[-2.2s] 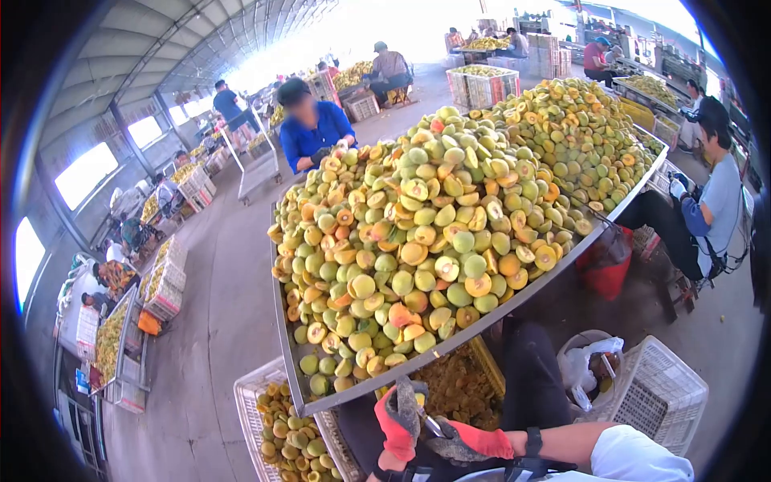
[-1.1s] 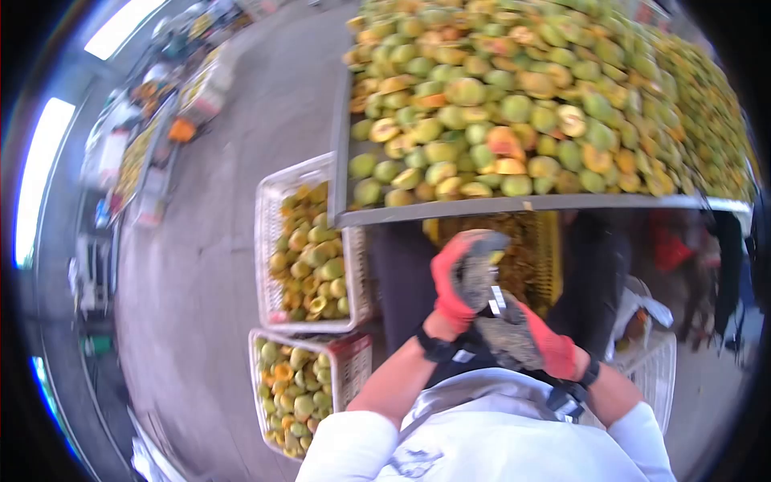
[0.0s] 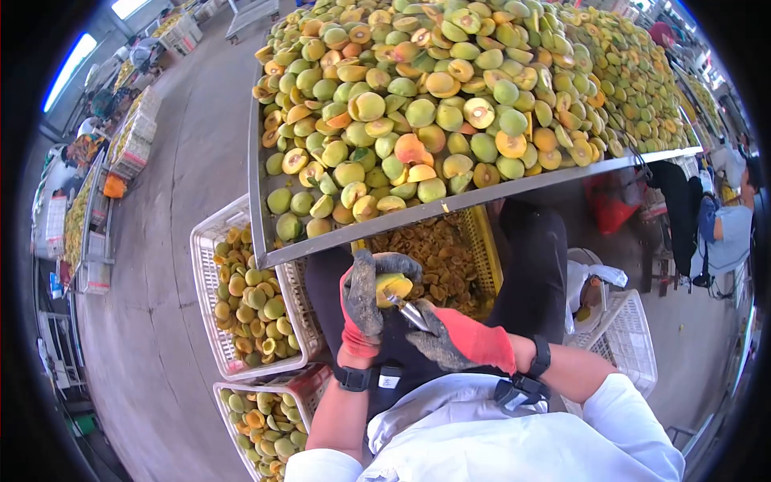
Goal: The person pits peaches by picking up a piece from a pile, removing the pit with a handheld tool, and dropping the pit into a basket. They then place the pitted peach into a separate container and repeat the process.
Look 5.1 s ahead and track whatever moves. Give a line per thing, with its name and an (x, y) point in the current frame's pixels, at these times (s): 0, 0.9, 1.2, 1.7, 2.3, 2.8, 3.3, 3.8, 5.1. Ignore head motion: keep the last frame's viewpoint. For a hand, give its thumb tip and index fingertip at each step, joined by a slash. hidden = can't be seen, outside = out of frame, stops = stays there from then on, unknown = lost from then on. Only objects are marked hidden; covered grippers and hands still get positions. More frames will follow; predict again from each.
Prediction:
metal loop pitting tool: (410, 312) (411, 327) (417, 331) (408, 324) (420, 273) (444, 281) (463, 267) (452, 267) (434, 297)
yellow-green peach half: (393, 288) (407, 300) (403, 308) (395, 293) (396, 273) (404, 289) (404, 300) hidden hidden
orange-red peach half: (411, 149) (411, 149) (411, 149) (411, 149) (411, 149) (411, 149) (411, 149) (411, 149) (404, 283)
left hand: (360, 255)/(404, 268) (380, 258)/(418, 289) (388, 261)/(415, 297) (352, 267)/(389, 271) (405, 269)/(394, 243) (406, 289)/(405, 265) (413, 298)/(403, 274) (350, 203)/(323, 172) (362, 264)/(412, 257)
right hand: (420, 305)/(409, 337) (412, 354)/(411, 345) (419, 356)/(421, 358) (410, 346)/(404, 341) (446, 286)/(431, 310) (451, 298)/(446, 292) (466, 268)/(457, 275) (470, 270)/(451, 272) (440, 319)/(435, 306)

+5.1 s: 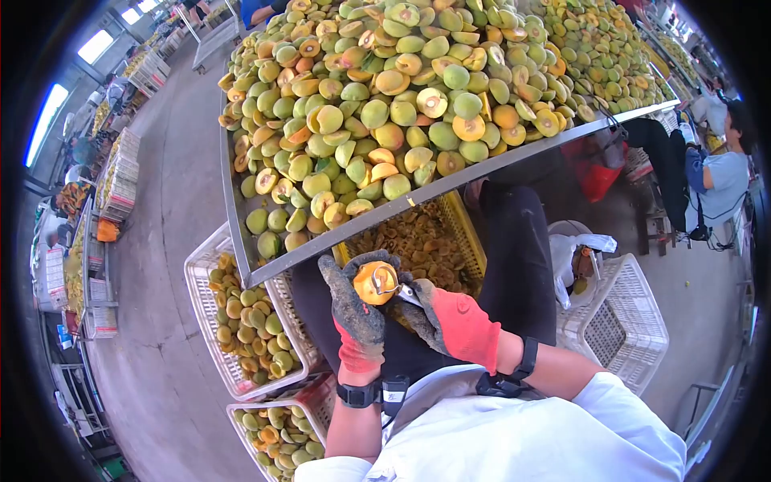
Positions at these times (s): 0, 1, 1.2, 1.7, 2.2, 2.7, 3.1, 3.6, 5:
metal loop pitting tool: (405, 292) (406, 287) (415, 281) (408, 284) (414, 305) (424, 287) (411, 296) (418, 291) (406, 305)
orange-red peach half: (375, 282) (377, 270) (385, 275) (363, 280) (374, 305) (386, 318) (373, 306) (378, 306) (384, 314)
left hand: (326, 269)/(377, 255) (338, 270)/(370, 235) (337, 261)/(375, 241) (327, 268)/(369, 252) (386, 324)/(376, 283) (388, 338)/(390, 294) (378, 324)/(378, 286) (388, 322)/(390, 288) (380, 332)/(371, 268)
right hand: (414, 313)/(407, 300) (415, 291)/(402, 310) (420, 287)/(407, 293) (416, 297)/(409, 294) (429, 323)/(422, 306) (451, 294)/(436, 278) (431, 303)/(424, 290) (433, 304)/(427, 293) (435, 307)/(418, 294)

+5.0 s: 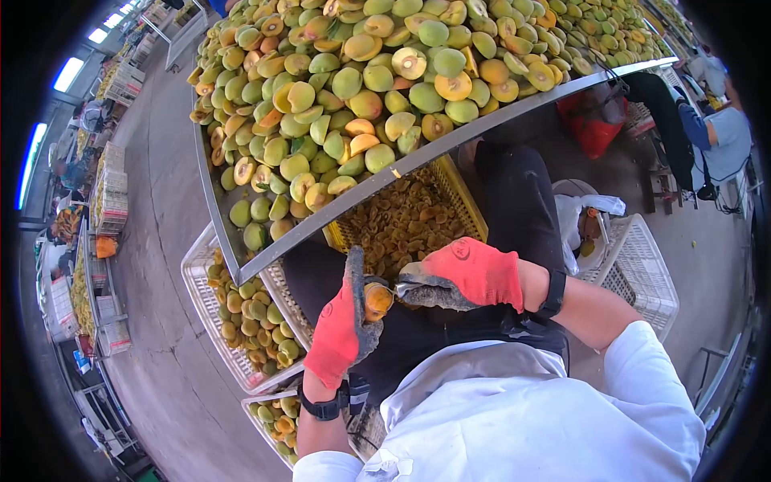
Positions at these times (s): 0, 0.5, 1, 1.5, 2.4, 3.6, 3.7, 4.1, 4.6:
metal loop pitting tool: (399, 289) (428, 247) (430, 251) (428, 242) (384, 298) (388, 294) (389, 292) (383, 291) (380, 293)
orange-red peach half: (376, 300) (365, 300) (355, 301) (355, 304) (344, 292) (358, 271) (360, 270) (353, 267) (359, 267)
left hand: (373, 321)/(355, 253) (373, 316)/(345, 258) (366, 311)/(335, 254) (374, 312)/(341, 253) (293, 302)/(350, 264) (305, 245)/(367, 245) (306, 245)/(368, 246) (298, 250)/(358, 246) (319, 229)/(373, 252)
right hand: (430, 289)/(410, 276) (443, 252)/(438, 252) (442, 257)/(438, 254) (444, 231)/(433, 242) (400, 312)/(392, 307) (391, 319)/(386, 306) (392, 312)/(386, 302) (391, 287)/(383, 310) (385, 311)/(391, 319)

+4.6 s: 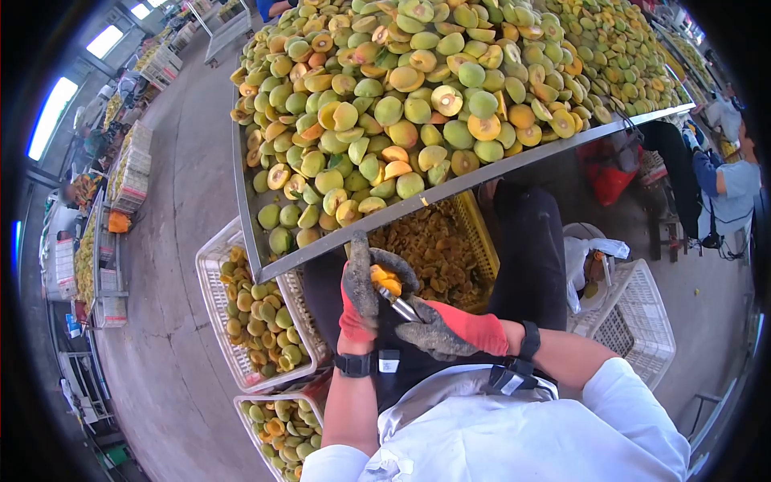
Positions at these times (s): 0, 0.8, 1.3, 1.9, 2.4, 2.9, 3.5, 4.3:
metal loop pitting tool: (400, 306) (419, 263) (413, 273) (415, 295) (433, 282) (454, 268) (439, 287) (434, 283)
orange-red peach half: (384, 281) (350, 263) (363, 276) (375, 289) (388, 287) (401, 285) (403, 292) (400, 292)
left hand: (353, 241)/(398, 269) (307, 255)/(349, 235) (320, 257)/(367, 256) (339, 258)/(369, 270) unknown
right hand: (403, 323)/(406, 332) (425, 280)/(422, 282) (424, 292)/(425, 286) (449, 310)/(442, 289) unknown

